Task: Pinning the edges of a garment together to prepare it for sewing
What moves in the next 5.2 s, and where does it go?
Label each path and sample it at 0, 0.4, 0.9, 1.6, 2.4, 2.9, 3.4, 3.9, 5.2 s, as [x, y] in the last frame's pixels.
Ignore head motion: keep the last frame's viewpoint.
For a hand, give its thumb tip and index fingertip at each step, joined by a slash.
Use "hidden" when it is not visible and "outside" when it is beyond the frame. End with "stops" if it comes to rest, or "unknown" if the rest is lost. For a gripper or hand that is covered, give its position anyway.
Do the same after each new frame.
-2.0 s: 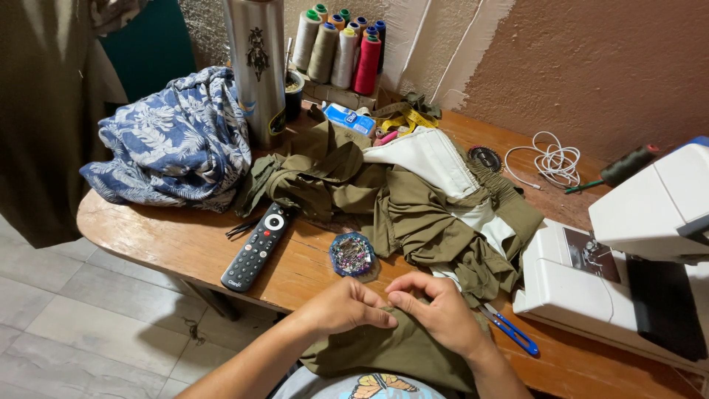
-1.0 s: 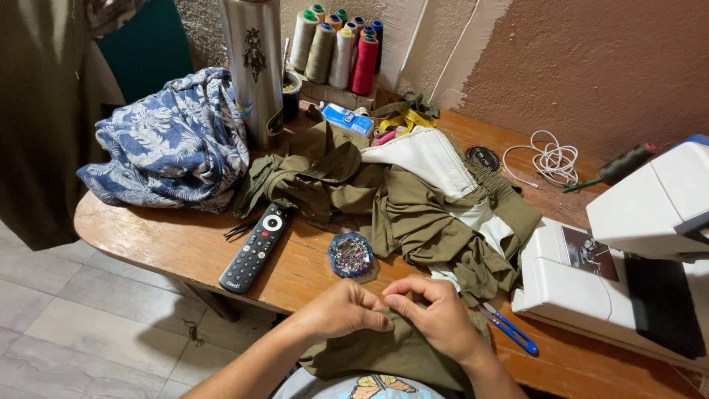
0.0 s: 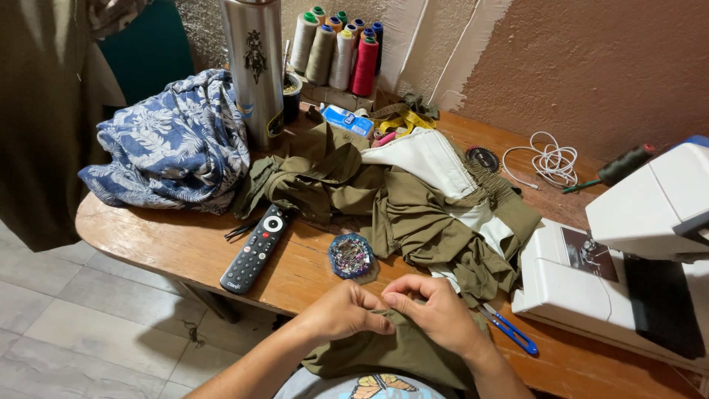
olive green fabric piece: [388, 350] [388, 351] [387, 351] [385, 348] [387, 351] [380, 333] [383, 343] stops
left hand: [394, 329]/[392, 328] [396, 329]/[390, 328] [394, 328]/[387, 331] [386, 316]/[390, 317] [387, 338]/[382, 336] [360, 336]/[362, 335] [372, 333]/[344, 333] [371, 329]/[348, 334] [371, 331]/[374, 329]
right hand: [384, 297]/[385, 299] [384, 296]/[383, 296] [386, 302]/[387, 305] [397, 311]/[385, 305] [409, 332]/[404, 324] [431, 279]/[426, 276] [396, 273]/[394, 268] [345, 260]/[341, 254] [370, 236]/[373, 234]

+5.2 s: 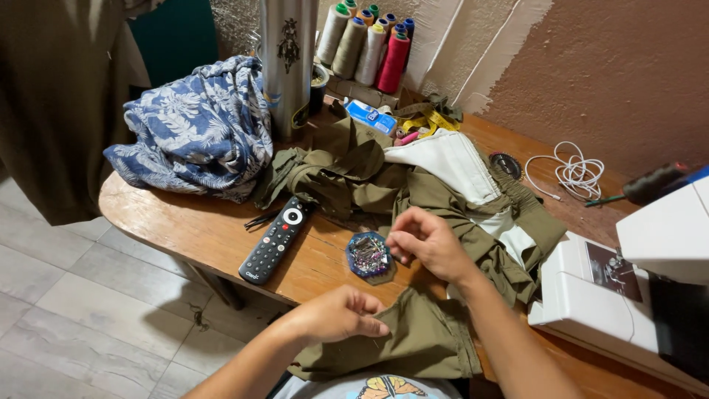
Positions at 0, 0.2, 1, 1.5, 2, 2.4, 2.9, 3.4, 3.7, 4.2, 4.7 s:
olive green fabric piece: [399, 346] [399, 348] [396, 358] [410, 369] [411, 369] [414, 369] stops
straight sewing pin: [391, 246] [417, 259] [426, 303] [438, 340] [439, 337] [435, 342] [433, 341] [434, 342] [431, 340] [427, 337] hidden
left hand: [386, 332]/[390, 330] [399, 328]/[402, 325] [412, 348]/[413, 344] [432, 361]/[430, 357] [436, 357]/[432, 354] [434, 355]/[425, 354] [433, 358]/[428, 353] [434, 354]/[429, 351] [433, 355]/[430, 351] [437, 365]/[432, 358] [434, 363]/[427, 359]
right hand: [391, 236]/[394, 234] [420, 259]/[420, 250] [430, 307]/[431, 301] [444, 342]/[448, 337] [447, 337]/[446, 335] [439, 342]/[441, 340] [435, 344]/[433, 340] [433, 345]/[440, 342] [430, 341]/[433, 338] [433, 328]/[432, 324] [428, 328]/[424, 327]

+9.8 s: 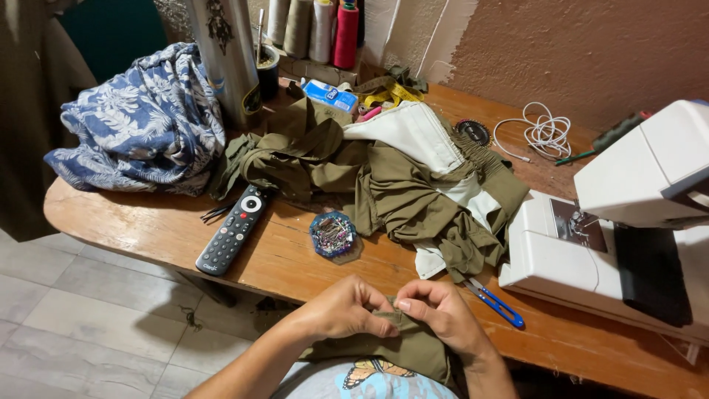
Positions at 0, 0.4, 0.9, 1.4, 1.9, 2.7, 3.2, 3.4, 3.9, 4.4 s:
left hand: [398, 334]/[395, 330] [399, 343]/[396, 337] [403, 334]/[369, 327] [398, 334]/[366, 326] [399, 334]/[363, 320] [398, 336]/[364, 320] [395, 344]/[391, 336] stops
right hand: [400, 304]/[399, 307] [401, 305]/[401, 309] [404, 310]/[406, 315] [400, 316]/[410, 319] [400, 314]/[408, 319] [397, 320]/[404, 319] [396, 303]/[400, 312] [397, 304]/[398, 311] [397, 309]/[400, 314] [400, 313]/[399, 319]

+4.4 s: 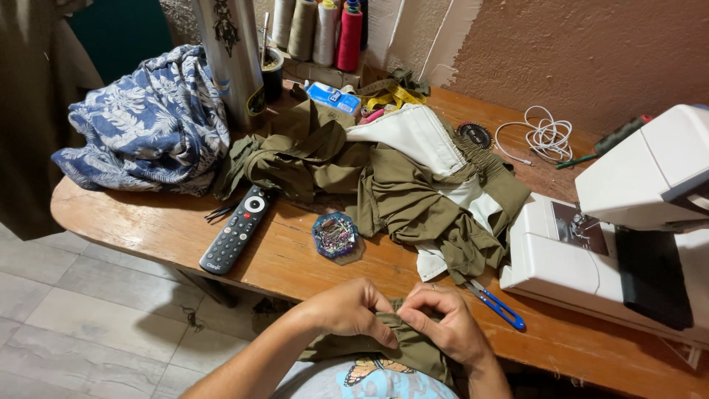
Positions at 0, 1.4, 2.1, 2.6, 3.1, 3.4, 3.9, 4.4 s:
olive green fabric piece: [388, 351] [381, 344] [381, 343] [383, 337] [377, 331] [376, 326] [379, 323] [376, 328]
left hand: [397, 347]/[396, 339] [396, 324]/[394, 328] [386, 343]/[386, 332] [394, 328]/[401, 324] [410, 305]/[409, 310] [409, 297]/[412, 300] [412, 293]/[407, 300] [410, 309]/[415, 310]
right hand: [401, 314]/[401, 320] [418, 307]/[403, 319] [441, 334]/[427, 290] [439, 320]/[439, 275] [422, 336]/[439, 333] [420, 332]/[431, 334] [431, 333]/[445, 321] [432, 335]/[438, 331]

